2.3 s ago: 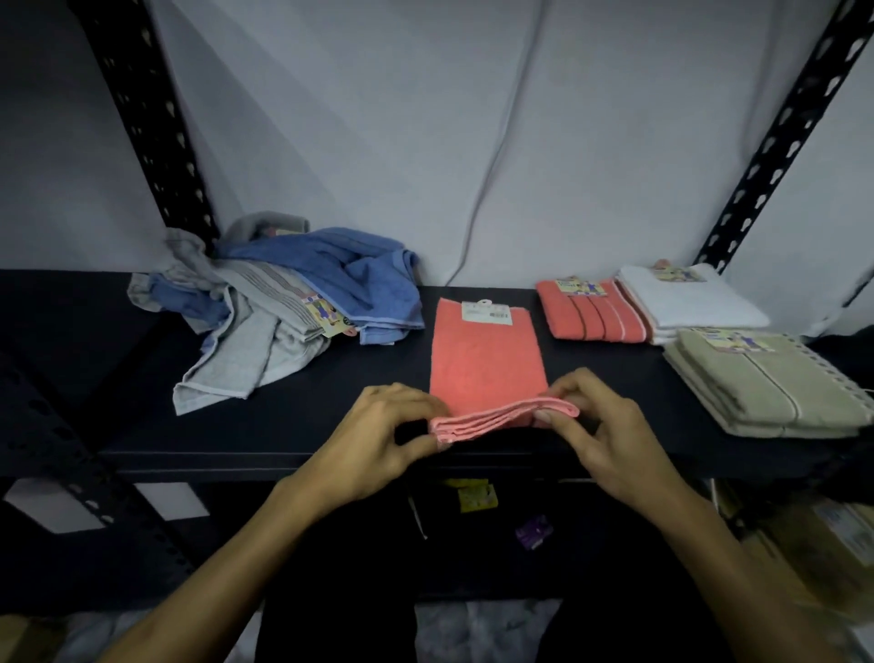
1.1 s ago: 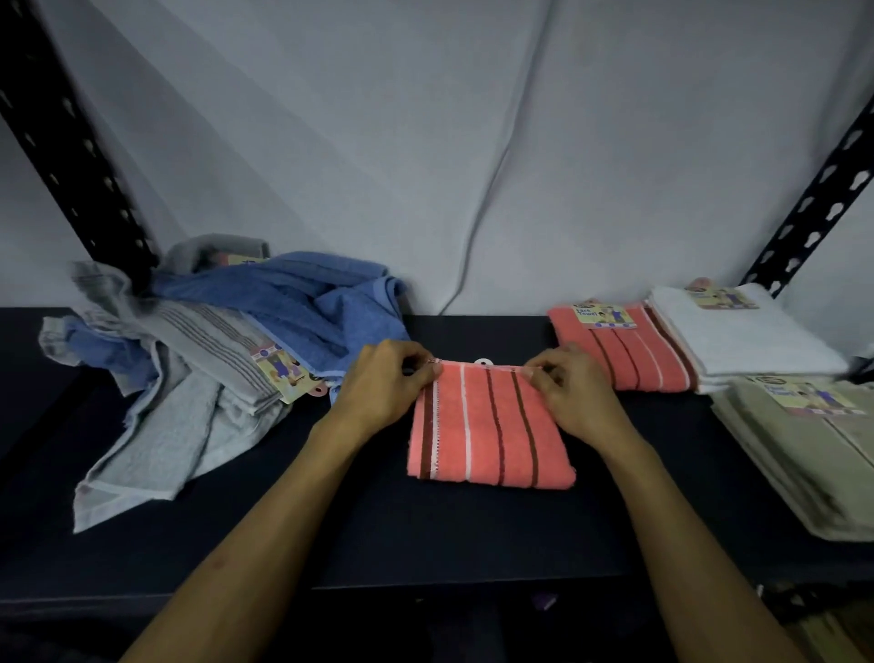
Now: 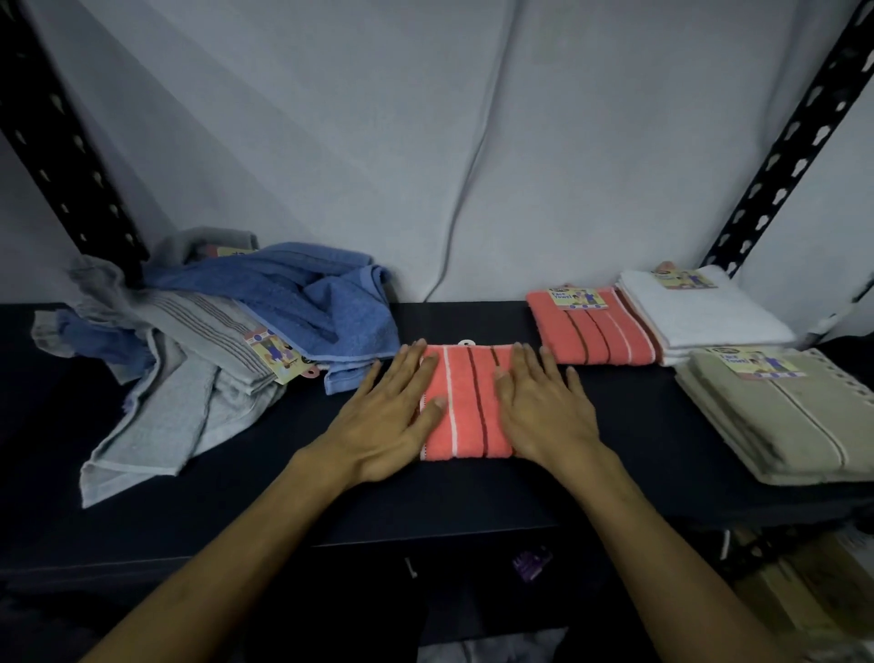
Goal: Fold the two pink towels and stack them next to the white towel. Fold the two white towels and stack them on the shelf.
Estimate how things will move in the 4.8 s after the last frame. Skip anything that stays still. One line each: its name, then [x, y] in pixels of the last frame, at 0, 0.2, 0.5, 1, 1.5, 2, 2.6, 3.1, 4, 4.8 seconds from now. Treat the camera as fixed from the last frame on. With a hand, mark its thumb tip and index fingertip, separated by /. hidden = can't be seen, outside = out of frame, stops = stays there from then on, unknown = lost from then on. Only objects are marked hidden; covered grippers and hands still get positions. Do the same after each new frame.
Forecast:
pink striped towel: [471, 402] [465, 401] [465, 400] [484, 408] [516, 400] [513, 385] [568, 342] [600, 310] [585, 322] [570, 311]
left hand: [442, 399]/[432, 349] [424, 391]/[428, 349] [428, 396]/[430, 350] [491, 453]/[501, 410] [533, 436]/[530, 375] [534, 349]/[519, 303] [564, 269]/[577, 248] [564, 257]/[555, 255] [553, 276]/[534, 260] [513, 328]/[484, 307]
right hand: [506, 369]/[521, 339] [447, 382]/[450, 343] [497, 409]/[502, 361] [523, 490]/[518, 424] [524, 420]/[520, 391] [585, 356]/[586, 343] [642, 361]/[620, 342] [632, 274]/[646, 278] [620, 264]/[622, 261] [610, 286]/[609, 285]

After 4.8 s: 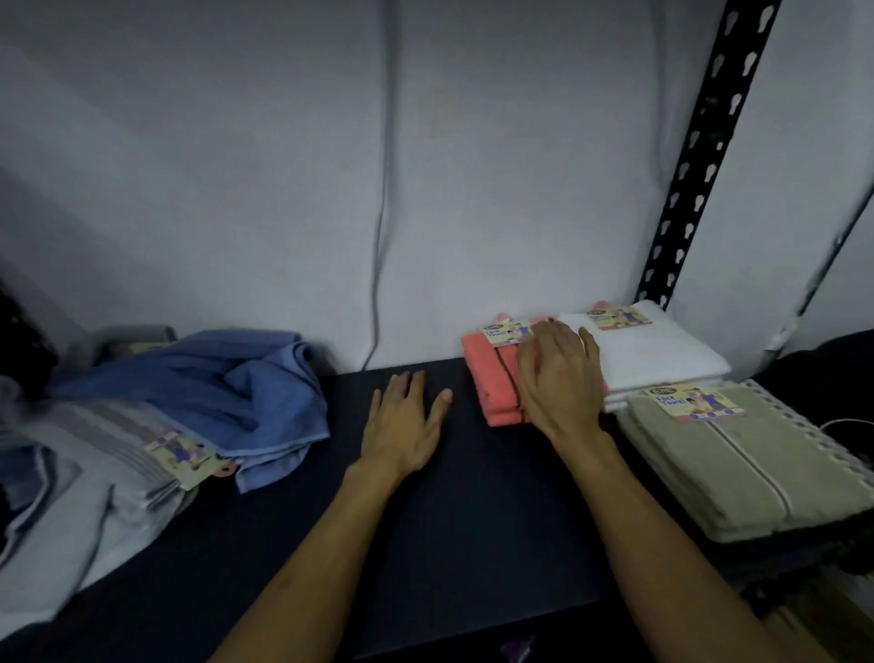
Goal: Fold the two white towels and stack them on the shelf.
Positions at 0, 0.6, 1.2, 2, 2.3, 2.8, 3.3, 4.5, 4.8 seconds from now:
pink striped towel: [505, 365] [529, 365] stops
off-white towel with thin dark stripes: [89, 499] [89, 499] [89, 499] [89, 499] [72, 496] [100, 505] [332, 565] [358, 538] [380, 521]
left hand: [443, 392]/[418, 370] [254, 553]/[229, 495] [170, 549]/[127, 481] [167, 548]/[93, 484] [152, 545]/[89, 486] [89, 514]/[32, 463] [255, 462]/[280, 479] [346, 528]/[346, 485] [354, 452]/[352, 455]
right hand: [531, 340]/[535, 336] [330, 507]/[352, 455] [197, 544]/[224, 472] [186, 543]/[215, 468] [141, 496]/[148, 460] [255, 454]/[239, 451] [436, 397]/[426, 403] [403, 435]/[425, 416] [357, 621]/[398, 549]

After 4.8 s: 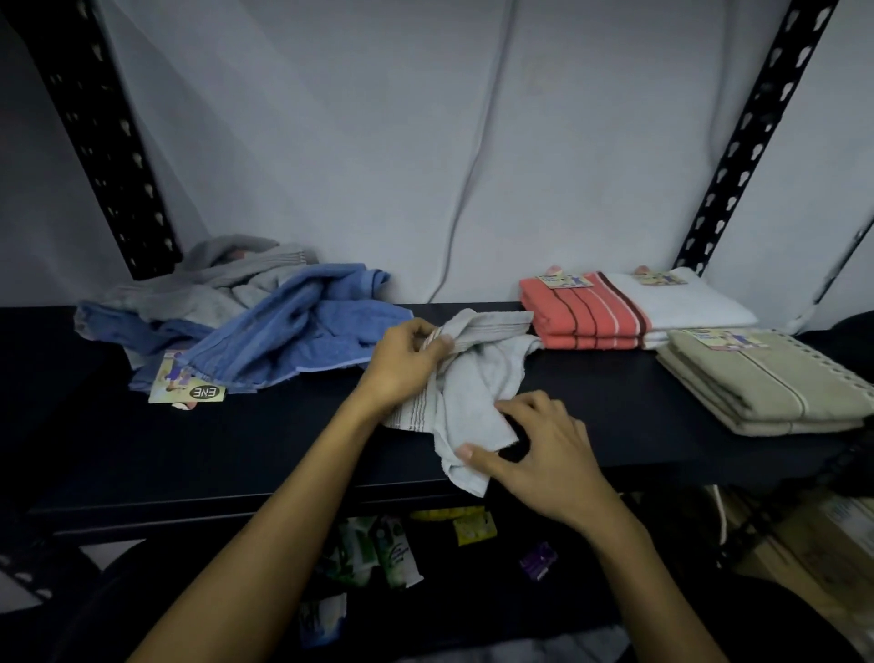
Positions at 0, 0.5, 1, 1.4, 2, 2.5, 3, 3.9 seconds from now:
off-white towel with thin dark stripes: [471, 390] [474, 382] [465, 385] [485, 394] [482, 399] [470, 387] [463, 414] [485, 373]
left hand: [451, 337]/[445, 343] [427, 385]/[422, 371] [431, 415]/[423, 423] [502, 469]/[489, 398] [445, 411]/[440, 373] [408, 355]/[411, 367] [487, 341]/[486, 346] [446, 353]/[480, 321]
right hand: [464, 444]/[485, 413] [489, 432]/[507, 380] [496, 449]/[499, 428] [496, 465]/[524, 415] [541, 466]/[539, 438] [552, 411]/[534, 412] [518, 379]/[519, 363] [539, 284]/[533, 274]

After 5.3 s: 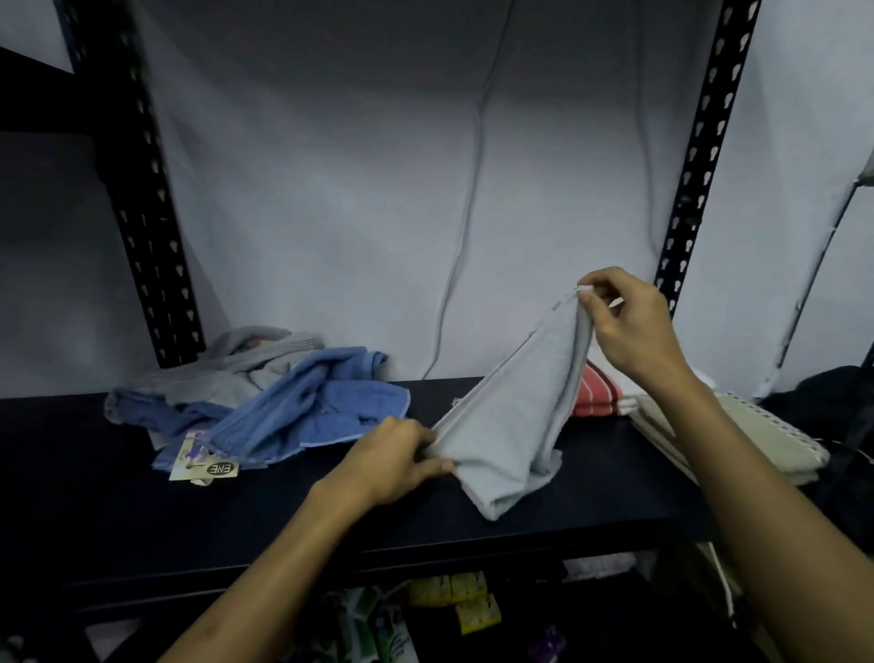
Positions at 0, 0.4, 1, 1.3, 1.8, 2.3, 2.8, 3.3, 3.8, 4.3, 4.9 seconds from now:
off-white towel with thin dark stripes: [516, 421] [478, 367] [437, 398] [445, 429] [450, 442] [455, 463] [448, 468] [457, 373] [480, 292] [447, 451] [436, 463]
left hand: [459, 458]/[418, 465] [370, 317]/[364, 321] [329, 346]/[328, 341] [375, 395]/[369, 388] [443, 425]/[451, 420] [445, 452]/[444, 423] [411, 437]/[422, 419] [405, 253]/[405, 238] [416, 227]/[421, 222] [364, 492]/[376, 476] [419, 486]/[390, 451]
right hand: [583, 293]/[578, 288] [592, 286]/[587, 283] [541, 311]/[538, 311] [528, 360]/[524, 358] [452, 434]/[456, 423] [486, 438]/[454, 415] [484, 425]/[490, 419] [504, 257]/[517, 254] [527, 213]/[527, 210] [455, 544]/[456, 531] [515, 453]/[512, 454]

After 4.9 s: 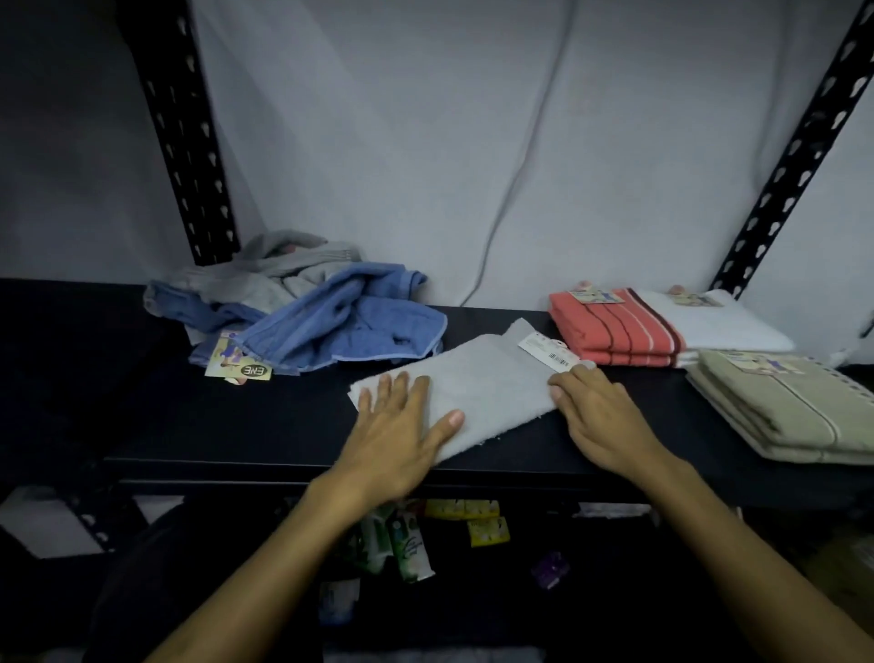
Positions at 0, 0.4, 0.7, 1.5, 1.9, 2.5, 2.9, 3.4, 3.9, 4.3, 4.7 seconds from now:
pink striped towel: [613, 321] [613, 321] [613, 321] [613, 321] [629, 328] [625, 316] [618, 320] stops
off-white towel with thin dark stripes: [471, 392] [495, 408] [477, 411] [506, 412] [496, 412] [496, 412] [496, 412] [505, 407] [459, 396] [491, 413] [504, 397]
left hand: [454, 413]/[425, 374] [447, 394]/[466, 364] [573, 406]/[563, 381] [478, 382]/[460, 353] [584, 346]/[561, 327] [591, 326]/[569, 312] [570, 366]/[560, 341] [482, 390]/[474, 357] [435, 399]/[415, 371] [448, 425]/[452, 402] [472, 487]/[467, 410]
right hand: [557, 392]/[553, 393] [562, 389]/[553, 379] [594, 409]/[588, 398] [573, 398]/[570, 384] [618, 386]/[616, 346] [610, 367]/[611, 330] [632, 359]/[624, 338] [574, 403]/[569, 373] [531, 356]/[532, 342] [492, 380]/[493, 352] [560, 418]/[529, 401]

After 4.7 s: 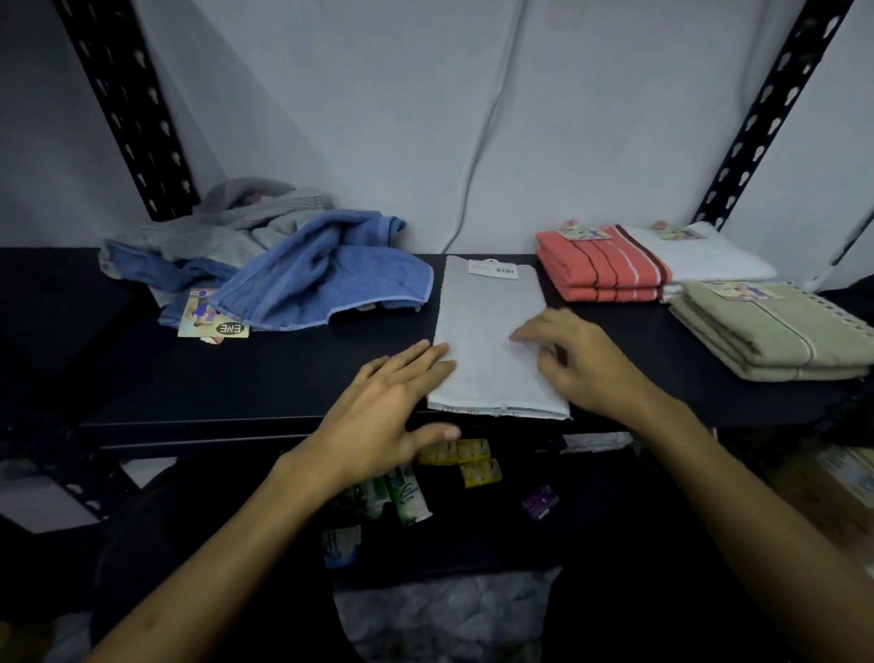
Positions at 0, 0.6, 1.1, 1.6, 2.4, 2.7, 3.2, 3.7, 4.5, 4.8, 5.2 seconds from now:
off-white towel with thin dark stripes: [492, 338] [498, 331] [530, 327] [507, 360] [503, 362] [498, 362] [495, 372] [532, 309] [545, 329] [542, 354] [526, 354]
left hand: [465, 426]/[455, 352] [459, 385]/[453, 364] [483, 316]/[471, 301] [467, 307]/[456, 315] [451, 304]/[443, 312] [491, 327]/[481, 308] [494, 378]/[477, 325] [504, 309]/[519, 288] [506, 285]/[488, 283] [502, 339]/[469, 350] [518, 327]/[515, 306]
right hand: [549, 355]/[517, 340] [564, 397]/[551, 377] [596, 312]/[589, 298] [539, 312]/[544, 320] [522, 314]/[519, 303] [511, 324]/[503, 303] [512, 405]/[510, 343] [551, 335]/[552, 306] [568, 267]/[572, 264] [511, 306]/[523, 288] [538, 332]/[539, 321]

